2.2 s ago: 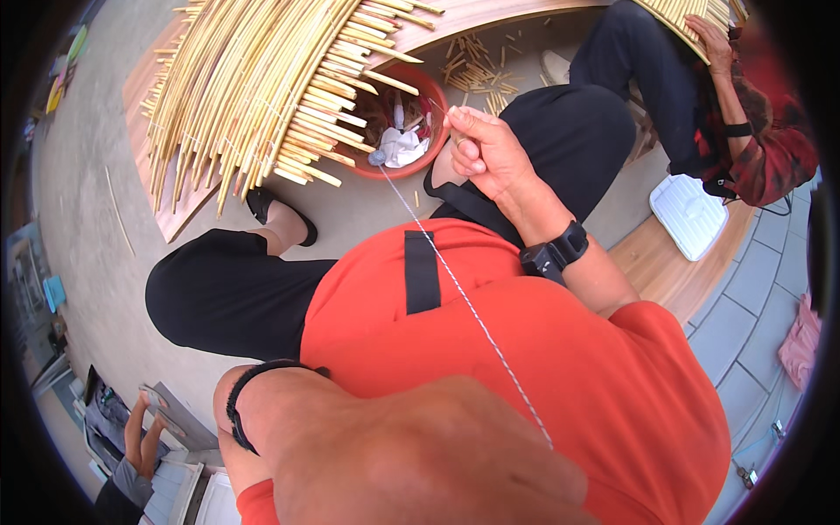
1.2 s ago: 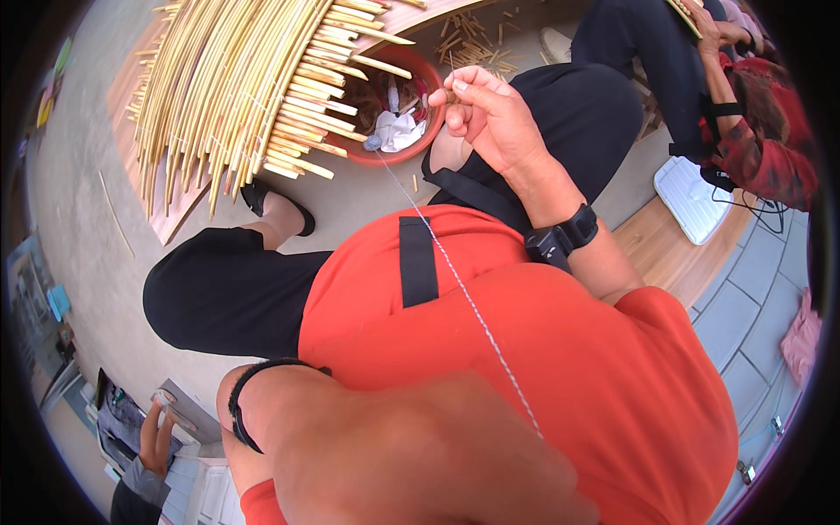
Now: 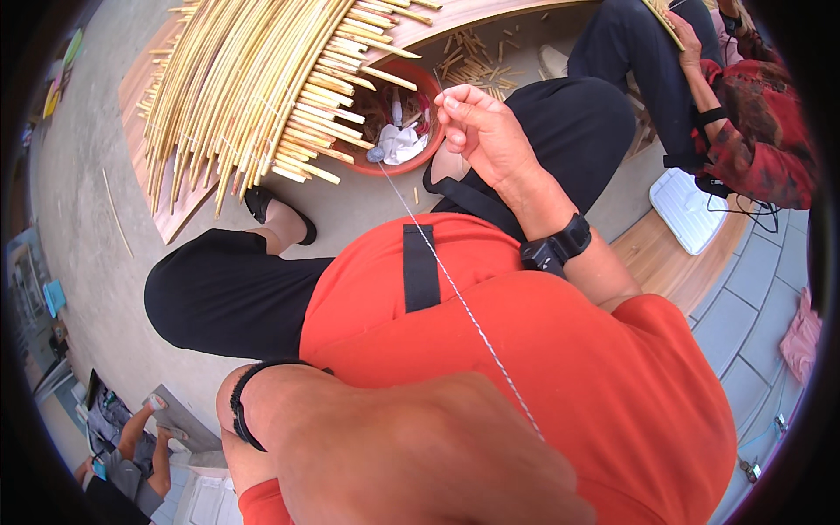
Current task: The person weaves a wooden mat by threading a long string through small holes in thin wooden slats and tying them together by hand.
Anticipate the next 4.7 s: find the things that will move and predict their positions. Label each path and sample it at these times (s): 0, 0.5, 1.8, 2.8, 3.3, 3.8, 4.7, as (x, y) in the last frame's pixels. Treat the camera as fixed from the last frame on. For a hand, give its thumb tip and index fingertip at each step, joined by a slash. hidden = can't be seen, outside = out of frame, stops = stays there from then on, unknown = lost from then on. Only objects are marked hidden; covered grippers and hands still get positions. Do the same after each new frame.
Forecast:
thin white string: (466, 306) (487, 260) (401, 178) (398, 144) stops
metal sewing needle: (437, 100) (451, 99) (425, 121) (406, 148) stops
left hand: outside outside (371, 151)/(367, 164) (380, 132)/(384, 136) (386, 136)/(388, 140) (383, 136)/(387, 140) (387, 133)/(392, 134)
right hand: (450, 100)/(442, 101) (451, 101)/(446, 100) (437, 123)/(430, 125) (414, 154)/(414, 162) stops

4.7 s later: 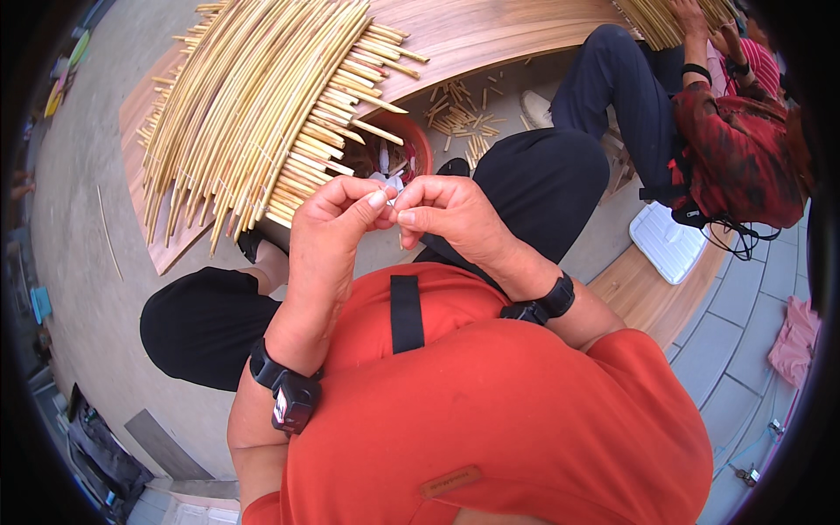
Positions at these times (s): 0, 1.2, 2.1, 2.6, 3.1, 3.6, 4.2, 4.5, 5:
thin white string: (391, 202) (388, 199) (387, 201) (387, 202) (386, 204) (389, 188) (393, 194) (392, 193) (382, 187)
metal sewing needle: (396, 210) (397, 206) (394, 207) (394, 207) (392, 208) (396, 188) (403, 204) (406, 212) (412, 225)
right hand: (403, 213)/(400, 218) (404, 208)/(402, 211) (402, 212)/(400, 212) (401, 213)/(396, 214) (398, 214)/(395, 214) (406, 186)/(402, 181) (409, 192)/(404, 184) (406, 192)/(402, 183) (401, 195)/(398, 177)

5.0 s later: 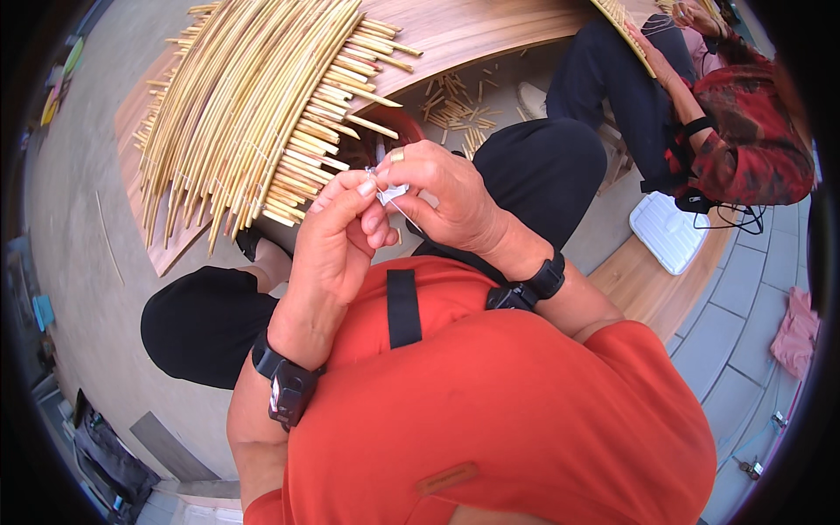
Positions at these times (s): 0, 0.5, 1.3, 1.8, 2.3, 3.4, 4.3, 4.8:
thin white string: (375, 181) (359, 190) (489, 151) (464, 192) (395, 175) (356, 198) (376, 202) (377, 189)
metal sewing needle: (407, 218) (450, 187) hidden hidden hidden hidden hidden hidden
left hand: (369, 183)/(375, 191) (336, 168)/(341, 171) (291, 147)/(295, 152) (351, 144)/(355, 153) (354, 153)/(349, 164) (350, 189)/(349, 197) (366, 203)/(374, 203) (337, 198)/(349, 185)
right hand: (395, 188)/(390, 170) (400, 203)/(408, 194) (665, 175)/(658, 177) (613, 217)/(621, 210) (447, 192)/(443, 211) (370, 203)/(370, 202) (379, 202)/(381, 209) (393, 178)/(398, 197)

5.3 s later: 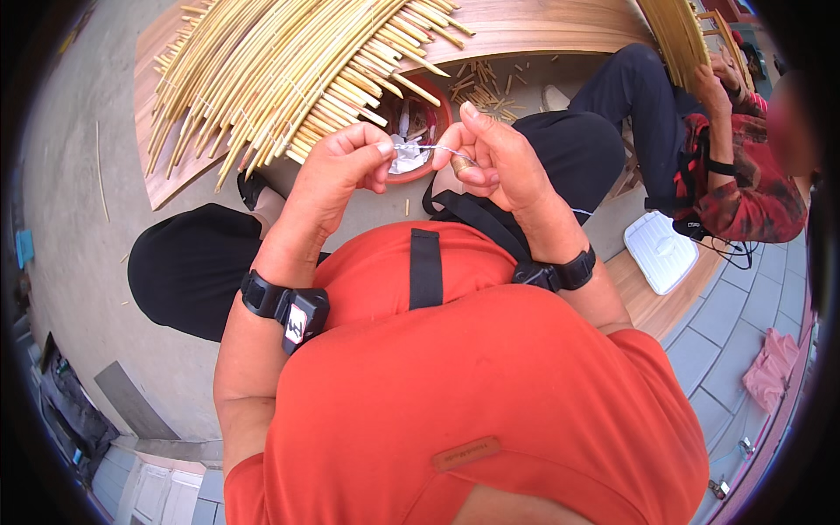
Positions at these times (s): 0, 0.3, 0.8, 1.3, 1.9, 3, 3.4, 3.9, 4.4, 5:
thin white string: (423, 148) (421, 143) (431, 141) (431, 148) (397, 166) (434, 145) (415, 151) (422, 146) (427, 146) (395, 148)
left hand: (389, 143)/(391, 155) (368, 135)/(370, 148) (377, 122)/(392, 106) (406, 145)/(419, 160) (394, 147)/(399, 164) (391, 146)/(396, 147) (371, 128)/(415, 157) (395, 154)/(401, 163) (382, 144)/(385, 156) (383, 137)/(387, 147)
right hand: (466, 106)/(442, 161) (450, 137)/(443, 159) (454, 140)/(451, 159) (457, 140)/(454, 157) (408, 169)/(412, 168) (445, 142)/(449, 150) (446, 129)/(448, 141) (451, 128)/(453, 141) (465, 139)/(466, 148) (392, 159)/(393, 156)

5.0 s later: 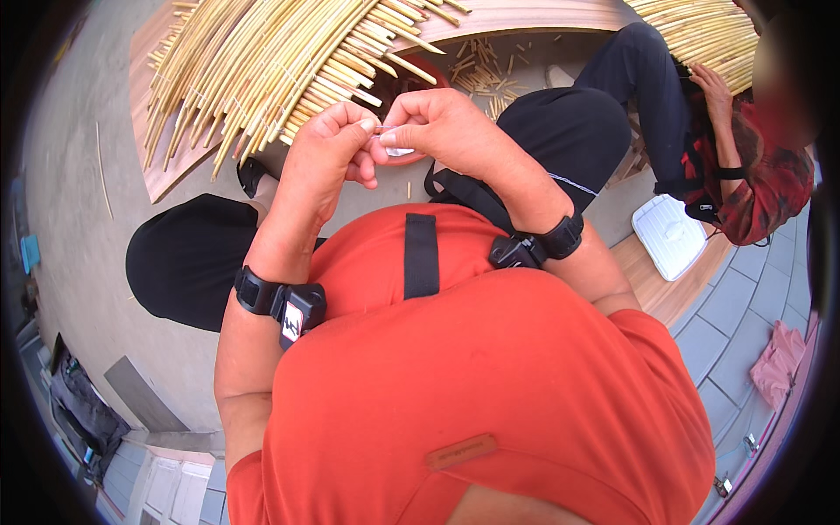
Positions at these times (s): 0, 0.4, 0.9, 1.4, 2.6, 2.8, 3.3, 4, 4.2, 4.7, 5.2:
thin white string: (385, 129) (384, 130) (392, 130) (401, 125) (408, 123) (401, 141) (547, 172) (542, 185) stops
left hand: (371, 118)/(375, 128) (372, 120)/(377, 132) (377, 127)/(380, 139) (351, 109)/(363, 98) (374, 128)/(375, 122) (399, 131)/(407, 115) (387, 117)/(385, 123) (362, 137)/(362, 138) (365, 133)/(362, 136) (378, 144)/(376, 144) (375, 138)/(373, 137)
right hand: (382, 140)/(384, 137) (395, 123)/(400, 130) (405, 118)/(409, 124) (406, 117)/(409, 124) (411, 118)/(416, 127) (399, 134)/(406, 141) (395, 115)/(405, 119) (393, 132)/(396, 137) (398, 130)/(402, 138) (410, 103)/(404, 95) (385, 138)/(393, 138)

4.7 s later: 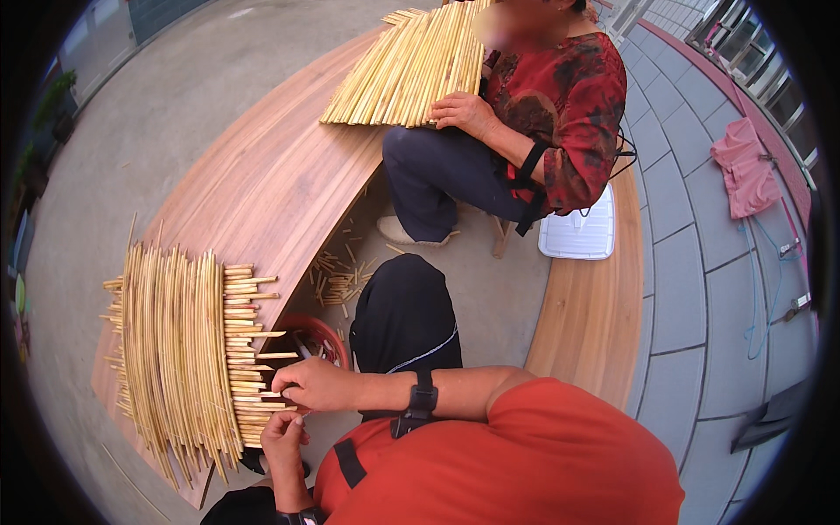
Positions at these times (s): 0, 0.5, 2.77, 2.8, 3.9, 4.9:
thin white string: (420, 357) (420, 357) (410, 360) (410, 360) (289, 420) (295, 417)
left hand: (299, 418)/(298, 418) (293, 417)/(292, 416) (284, 425)/(287, 428) (284, 425)/(287, 428) (283, 424)/(287, 419) (295, 421)/(295, 416)
right hand: (288, 394)/(282, 389) (296, 418)/(301, 412) (297, 429)/(308, 428) (297, 430)/(308, 429) (292, 420)/(300, 422) (294, 416)/(305, 419)

